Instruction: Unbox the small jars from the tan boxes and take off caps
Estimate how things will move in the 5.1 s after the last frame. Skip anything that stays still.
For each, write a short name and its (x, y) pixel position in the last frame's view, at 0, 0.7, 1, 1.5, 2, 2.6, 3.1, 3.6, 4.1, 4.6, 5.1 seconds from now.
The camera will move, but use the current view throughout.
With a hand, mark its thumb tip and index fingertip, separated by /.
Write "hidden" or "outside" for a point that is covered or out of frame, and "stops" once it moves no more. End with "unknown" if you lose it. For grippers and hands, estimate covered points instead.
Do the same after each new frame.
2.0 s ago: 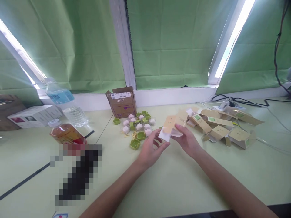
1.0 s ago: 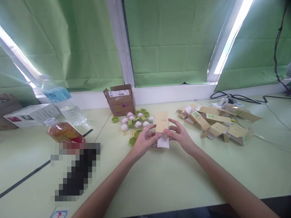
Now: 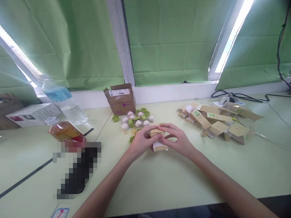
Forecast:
small tan carton: (158, 137) (155, 126) (156, 126) (157, 126) (157, 125) (156, 127) (156, 126) (163, 132) (170, 136) (169, 136) (165, 133)
left hand: (161, 134)/(160, 127) (161, 131)/(157, 123) (157, 129)/(158, 123) (164, 137)/(159, 122) (163, 136)/(159, 123) (162, 136)/(158, 122) (162, 136)/(159, 123) (162, 140)/(159, 125) (162, 146)/(164, 140) (158, 131)/(158, 123) (159, 131)/(156, 124)
right hand: (161, 139)/(156, 129) (165, 131)/(166, 130) (165, 130)/(166, 131) (166, 131)/(167, 131) (165, 130)/(166, 127) (166, 132)/(165, 132) (164, 130)/(163, 125) (163, 140)/(164, 128) (163, 144)/(162, 130) (162, 142)/(162, 128) (160, 144)/(159, 126)

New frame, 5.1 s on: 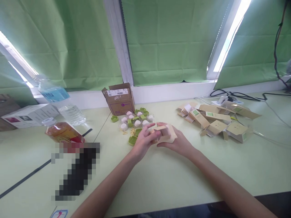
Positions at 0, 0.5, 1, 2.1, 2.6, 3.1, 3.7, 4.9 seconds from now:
small tan carton: (164, 133) (149, 126) (163, 138) (158, 132) (155, 130) (154, 129) (152, 128) (155, 131)
small jar with green cap and yellow loop: hidden hidden (163, 126) hidden (169, 124) (171, 123) (169, 125) (163, 124)
left hand: (158, 131)/(155, 124) (151, 125)/(147, 122) (167, 146)/(160, 123) (157, 129)/(157, 127) (157, 129)/(149, 127) (156, 128)/(148, 126) (153, 127)/(145, 125) (154, 128)/(151, 126)
right hand: (159, 143)/(158, 126) (160, 133)/(158, 125) (163, 137)/(161, 121) (163, 134)/(164, 130) (171, 130)/(172, 120) (171, 128)/(172, 118) (170, 130)/(166, 124) (164, 132)/(163, 122)

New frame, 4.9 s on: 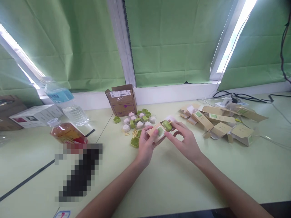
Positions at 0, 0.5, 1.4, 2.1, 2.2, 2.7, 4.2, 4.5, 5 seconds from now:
small tan carton: (158, 133) (163, 135) (168, 140) (166, 139) (166, 140) (166, 141) (168, 137) (166, 136) (168, 139)
left hand: (157, 129)/(154, 128) (157, 130)/(164, 129) (175, 147)/(169, 137) (172, 145)/(164, 133) (172, 145)/(164, 133) (170, 147)/(164, 136) (170, 146)/(163, 128) (170, 145)/(160, 133) (170, 147)/(164, 134)
right hand: (167, 133)/(166, 123) (173, 131)/(183, 117) (169, 132)/(165, 122) (167, 138)/(159, 133) (167, 139)/(159, 132) (166, 139)/(159, 135) (169, 134)/(169, 140) (170, 129)/(167, 129) (164, 144)/(161, 132)

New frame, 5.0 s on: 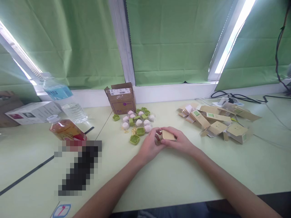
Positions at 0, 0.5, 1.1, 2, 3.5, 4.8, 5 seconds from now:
small tan carton: (166, 136) (166, 135) (171, 125) (156, 101) stops
left hand: (168, 143)/(162, 132) (163, 140)/(163, 130) (161, 139)/(163, 135) (162, 142)/(166, 138) (156, 136)/(159, 132) (135, 129)/(131, 132) (137, 133)/(134, 131)
right hand: (163, 141)/(159, 130) (163, 138)/(161, 127) (170, 127)/(172, 117) (155, 102)/(158, 97) (159, 128)/(155, 126) (155, 142)/(148, 138) (146, 152)/(139, 142)

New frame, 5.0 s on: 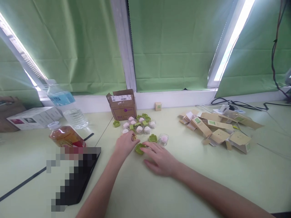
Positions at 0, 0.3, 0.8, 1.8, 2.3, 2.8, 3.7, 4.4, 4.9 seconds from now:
square green cap: (140, 148) (142, 151) (151, 150) (151, 150) (151, 147) (151, 145) (154, 145) (154, 147) (154, 148)
small yellow loop: (134, 137) (135, 137) (152, 136) (157, 138) (156, 142) (155, 146) (157, 145) hidden hidden
left hand: (137, 140)/(135, 138) (138, 135)/(137, 133) (154, 136)/(154, 135) (156, 137)/(155, 137) (153, 155)/(152, 147) (154, 156)/(155, 140) (156, 152)/(156, 142) stops
right hand: (146, 162)/(140, 151) (148, 160)/(145, 157) (156, 146)/(153, 138) (159, 140)/(156, 139) (159, 144)/(156, 143) (156, 148)/(154, 149) (158, 147)/(156, 148) (157, 148)/(158, 156) (156, 149)/(158, 157)

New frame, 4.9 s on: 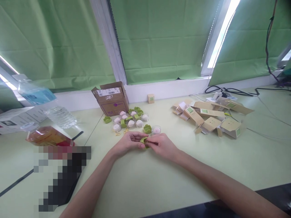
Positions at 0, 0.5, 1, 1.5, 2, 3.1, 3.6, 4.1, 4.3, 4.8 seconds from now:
square green cap: (144, 142) (143, 143) (144, 144) (146, 144) (147, 136) (150, 138) (148, 139) (148, 139) (148, 141) (141, 135)
left hand: (145, 148)/(148, 137) (144, 149)/(148, 137) (144, 150)/(148, 137) (148, 145)/(149, 136) (147, 137)/(148, 138) (146, 137)/(145, 140) (145, 138)/(145, 141) (145, 138)/(146, 143) (144, 143)/(151, 135) (145, 139)/(142, 132)
right hand: (147, 143)/(148, 151) (146, 143)/(146, 149) (146, 143)/(146, 149) (147, 143)/(146, 148) (148, 138)/(146, 136) (145, 146)/(146, 134) (144, 147)/(144, 135) (146, 147)/(143, 133) (146, 151)/(143, 128) (154, 131)/(153, 130)

